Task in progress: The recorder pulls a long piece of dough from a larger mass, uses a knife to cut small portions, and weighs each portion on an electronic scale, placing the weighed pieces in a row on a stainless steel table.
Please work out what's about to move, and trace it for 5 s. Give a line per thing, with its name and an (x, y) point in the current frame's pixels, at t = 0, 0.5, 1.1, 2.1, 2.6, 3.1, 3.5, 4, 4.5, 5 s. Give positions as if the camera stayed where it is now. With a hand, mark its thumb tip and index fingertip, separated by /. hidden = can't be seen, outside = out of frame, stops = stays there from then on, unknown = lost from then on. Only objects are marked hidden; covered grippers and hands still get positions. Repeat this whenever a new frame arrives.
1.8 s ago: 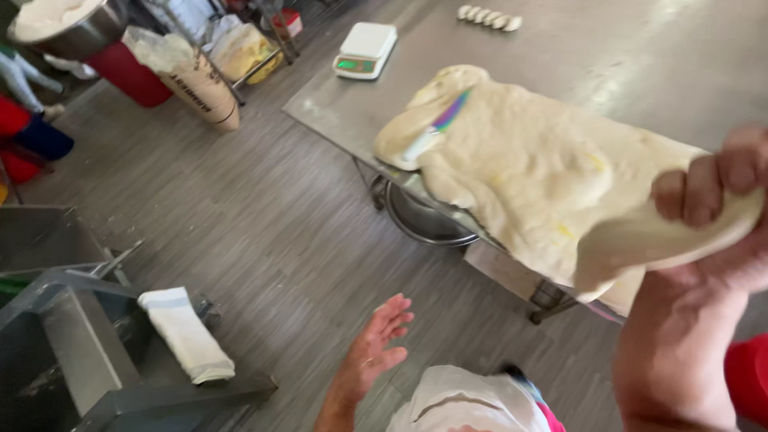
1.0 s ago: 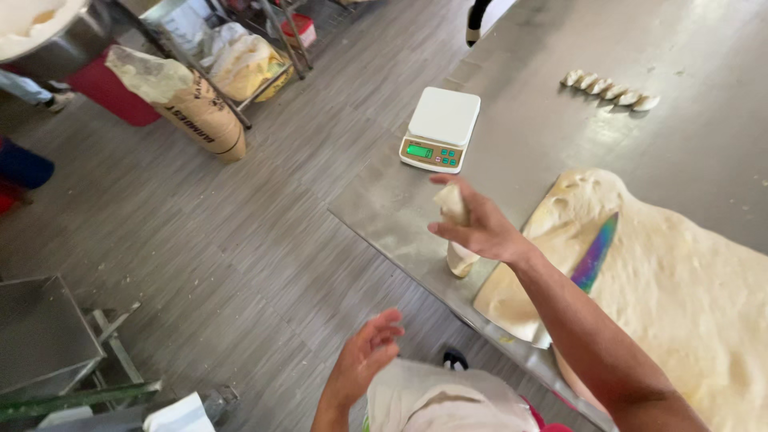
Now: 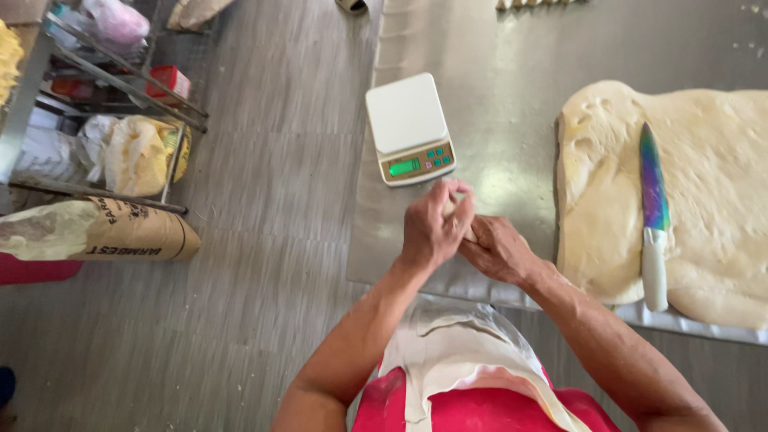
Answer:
long dough strip: (470, 230) (545, 234) (526, 211) (518, 178) (519, 205) (518, 205) (509, 205) (490, 219) (491, 249) (533, 233)
small dough piece: (451, 206) (388, 136) (401, 139) (504, 154) (477, 32) hidden hidden hidden hidden hidden
small dough piece: hidden hidden hidden hidden hidden hidden hidden hidden (417, 171) (386, 166)
left hand: (471, 202)/(463, 189) (388, 139)/(388, 122) (393, 144)/(378, 124) (522, 158)/(529, 152) (479, 23)/(480, 16) (457, 15)/(451, 26) (441, 107)/(431, 107) (472, 191)/(466, 182) (439, 172)/(419, 165) (390, 171)/(365, 146)
right hand: (461, 242)/(463, 238) (553, 206)/(548, 207) (531, 183)/(527, 183) (520, 174)/(534, 130) (503, 187)/(515, 167) (512, 192)/(523, 177) (491, 207)/(524, 152) (464, 215)/(458, 171) (489, 267)/(479, 255) (535, 207)/(530, 209)

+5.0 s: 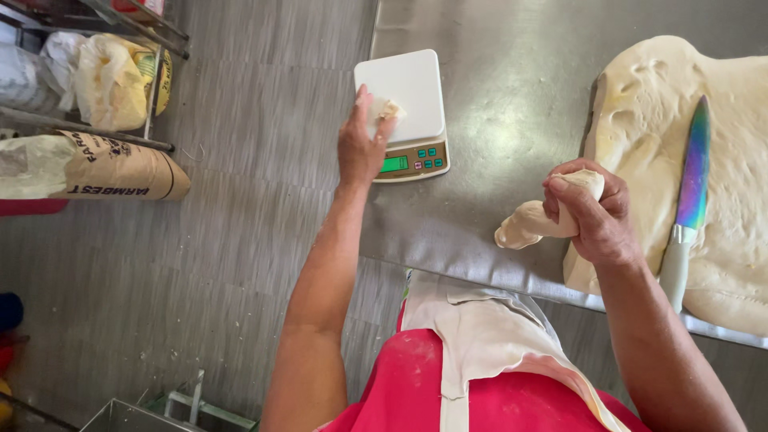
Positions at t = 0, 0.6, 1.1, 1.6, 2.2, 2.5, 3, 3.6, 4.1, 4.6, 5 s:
long dough strip: (550, 212) (542, 198) (545, 194) (542, 219) (529, 189) (524, 202) (557, 191) (521, 150) (516, 174) (545, 184) (531, 151)
small dough piece: (388, 110) (394, 113) outside outside stops
small dough piece: hidden hidden hidden hidden hidden (512, 119) outside outside stops
small dough piece: hidden hidden hidden hidden hidden hidden hidden hidden (473, 38) outside outside
left hand: (392, 117)/(363, 84) (384, 120)/(364, 92) outside outside (540, 153)/(540, 138) (541, 110)/(533, 107) outside (523, 149)/(517, 135) (498, 45)/(477, 29) outside (536, 163)/(533, 141)
right hand: (558, 183)/(551, 184) (551, 163)/(545, 164) (564, 174)/(556, 177) (552, 216)/(551, 214) (507, 165)/(553, 99) (502, 158)/(507, 153) (554, 188)/(550, 184) (502, 168)/(535, 95) (494, 197)/(490, 192) (514, 191)/(534, 164) (511, 171)/(553, 102)

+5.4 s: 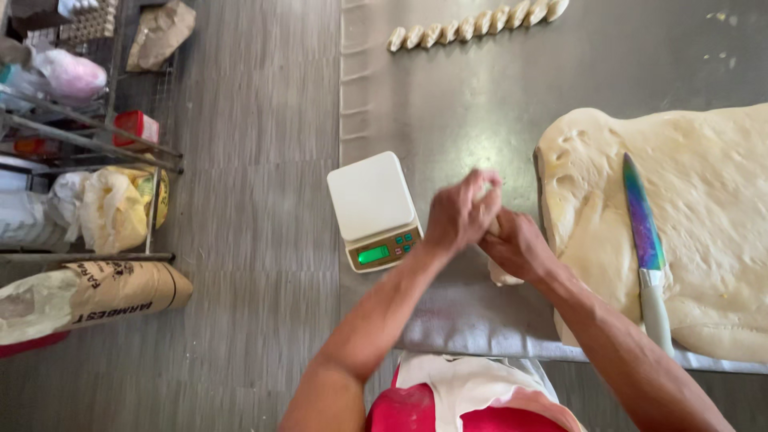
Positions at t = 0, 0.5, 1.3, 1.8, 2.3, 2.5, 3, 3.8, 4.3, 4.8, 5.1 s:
long dough strip: (500, 254) (516, 251) (486, 228) (494, 241) (583, 245) (630, 261) outside (757, 301) outside (724, 280) (672, 240)
small dough piece: (484, 192) (380, 67) (382, 60) stops
small dough piece: hidden hidden hidden (382, 104) (374, 69) (371, 55) stops
small dough piece: hidden hidden hidden hidden hidden hidden hidden hidden (539, 133) (557, 40) (562, 39)
left hand: (494, 191)/(491, 182) (375, 57)/(372, 55) (487, 217)/(484, 203) (385, 82)/(383, 82) unknown
right hand: (475, 234)/(482, 232) (496, 243)/(506, 239) (475, 240)/(475, 231) (487, 230)/(485, 230) (641, 234)/(650, 234) (728, 246)/(734, 238) outside (682, 292)/(688, 276) (751, 313)/(742, 304) (702, 288)/(702, 264) (654, 261)/(709, 179)

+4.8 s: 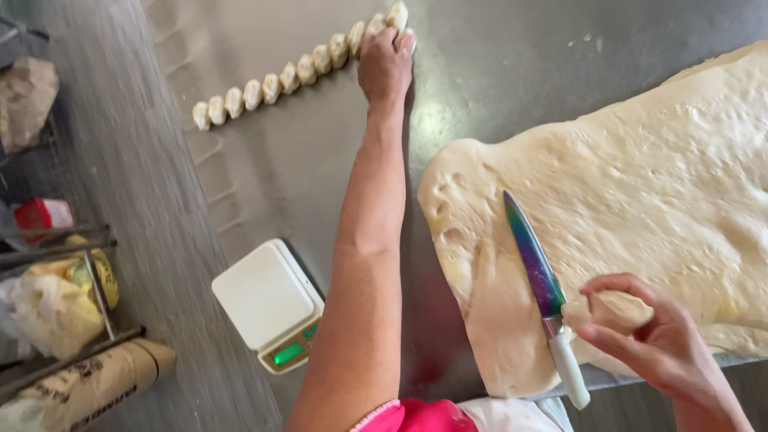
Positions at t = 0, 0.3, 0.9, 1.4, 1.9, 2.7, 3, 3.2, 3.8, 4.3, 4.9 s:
long dough strip: (610, 312) (551, 285) (520, 378) (596, 307) (539, 296) (613, 310) (576, 296) (521, 292) (494, 292) (568, 298) (491, 303)
small dough piece: hidden hidden (446, 187) (378, 55) (388, 64) stops
small dough piece: hidden hidden hidden hidden hidden (360, 92) (367, 62) (370, 76) stops
small dough piece: hidden hidden hidden hidden hidden hidden hidden hidden (460, 247) (345, 85) (354, 92)
left hand: (410, 33)/(393, 30) (522, 256)/(522, 229) (472, 186)/(452, 170) (381, 46)/(369, 43) (543, 311)/(541, 282) (358, 91)/(348, 80) (363, 45)/(342, 41) (451, 228)/(448, 206) (471, 245)/(461, 232) (342, 81)/(337, 75) (500, 317)/(487, 286)
right hand: (589, 327)/(590, 291) (542, 304)/(572, 217) (507, 365)/(501, 349) (577, 306)/(577, 291) (524, 307)/(533, 247) (586, 333)/(589, 271) (543, 313)/(614, 218) (504, 305)/(533, 221) (487, 329)/(492, 325) (539, 319)/(543, 271) (481, 318)/(479, 253)

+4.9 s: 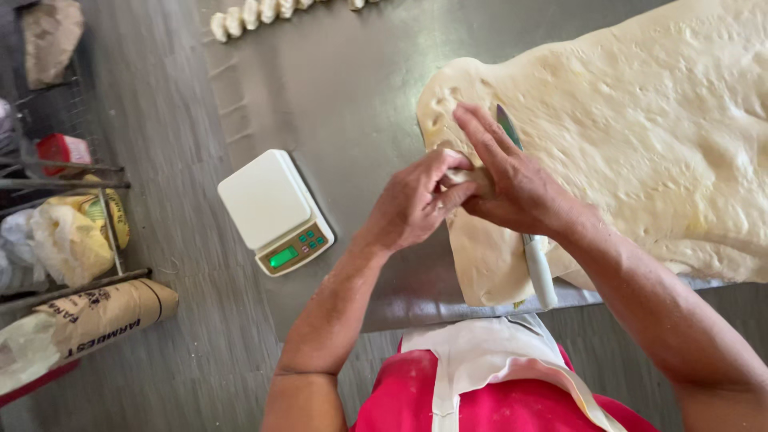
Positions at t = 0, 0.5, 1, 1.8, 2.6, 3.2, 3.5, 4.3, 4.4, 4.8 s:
long dough strip: (470, 179) (445, 272) (525, 161) (481, 189) (503, 163) (475, 199) (434, 273) (644, 223) (667, 253) (557, 327)
iridescent knife with white handle: (528, 222) (528, 222) (528, 222) (528, 222) (528, 222) (528, 222) (528, 222) (528, 222) (528, 222) (534, 207)
small dough piece: hidden (413, 115) outside outside outside outside outside outside outside hidden
small dough piece: hidden hidden hidden (452, 181) (335, 4) (335, 4) (335, 4) (335, 4) (335, 4) hidden
small dough piece: hidden hidden hidden hidden hidden hidden (370, 87) (325, 16) (325, 16) hidden
left hand: (477, 186)/(468, 159) (431, 105)/(415, 98) outside (480, 162)/(467, 151) (324, 3)/outside (485, 196)/(473, 178) (385, 81)/(369, 73) (414, 115)/(404, 100) (497, 181)/(480, 155) (541, 229)/(521, 171)
right hand: (462, 201)/(464, 127) (447, 263)/(448, 245) (510, 179)/(573, 83) (459, 205)/(467, 200) (494, 179)/(519, 96) (466, 213)/(468, 200) (441, 270)/(432, 246) (652, 239)/(655, 206) (666, 255)/(660, 245) (580, 340)/(554, 322)

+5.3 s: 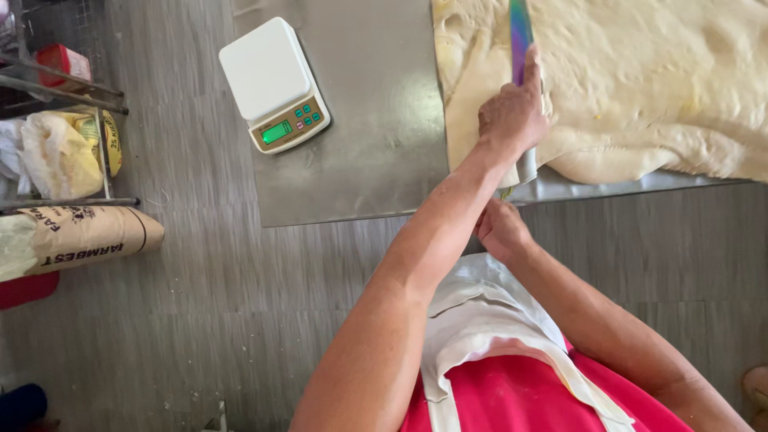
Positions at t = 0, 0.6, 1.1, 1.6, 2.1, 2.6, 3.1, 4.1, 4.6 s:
iridescent knife with white handle: (523, 70) (408, 87) (446, 18) (461, 115) (478, 288) (633, 44) stops
long dough strip: hidden hidden hidden hidden (444, 99) (444, 99) (458, 90) (414, 79) (442, 112)
left hand: (536, 119)/(515, 48) (416, 101)/(396, 68) (449, 35)/outside (462, 147)/(449, 108) (482, 297)/(464, 249) (488, 135)/(446, 116) (429, 109)/(412, 106) (393, 171)/(371, 146) (410, 163)/(391, 129)
right hand: (479, 191)/(463, 191) (478, 233)/(467, 213) (571, 186)/(529, 179) (577, 159)/(536, 147) (694, 168)/(648, 137) (763, 96)/(726, 76) (463, 34)/outside (398, 168)/(361, 117) (431, 185)/(431, 166)

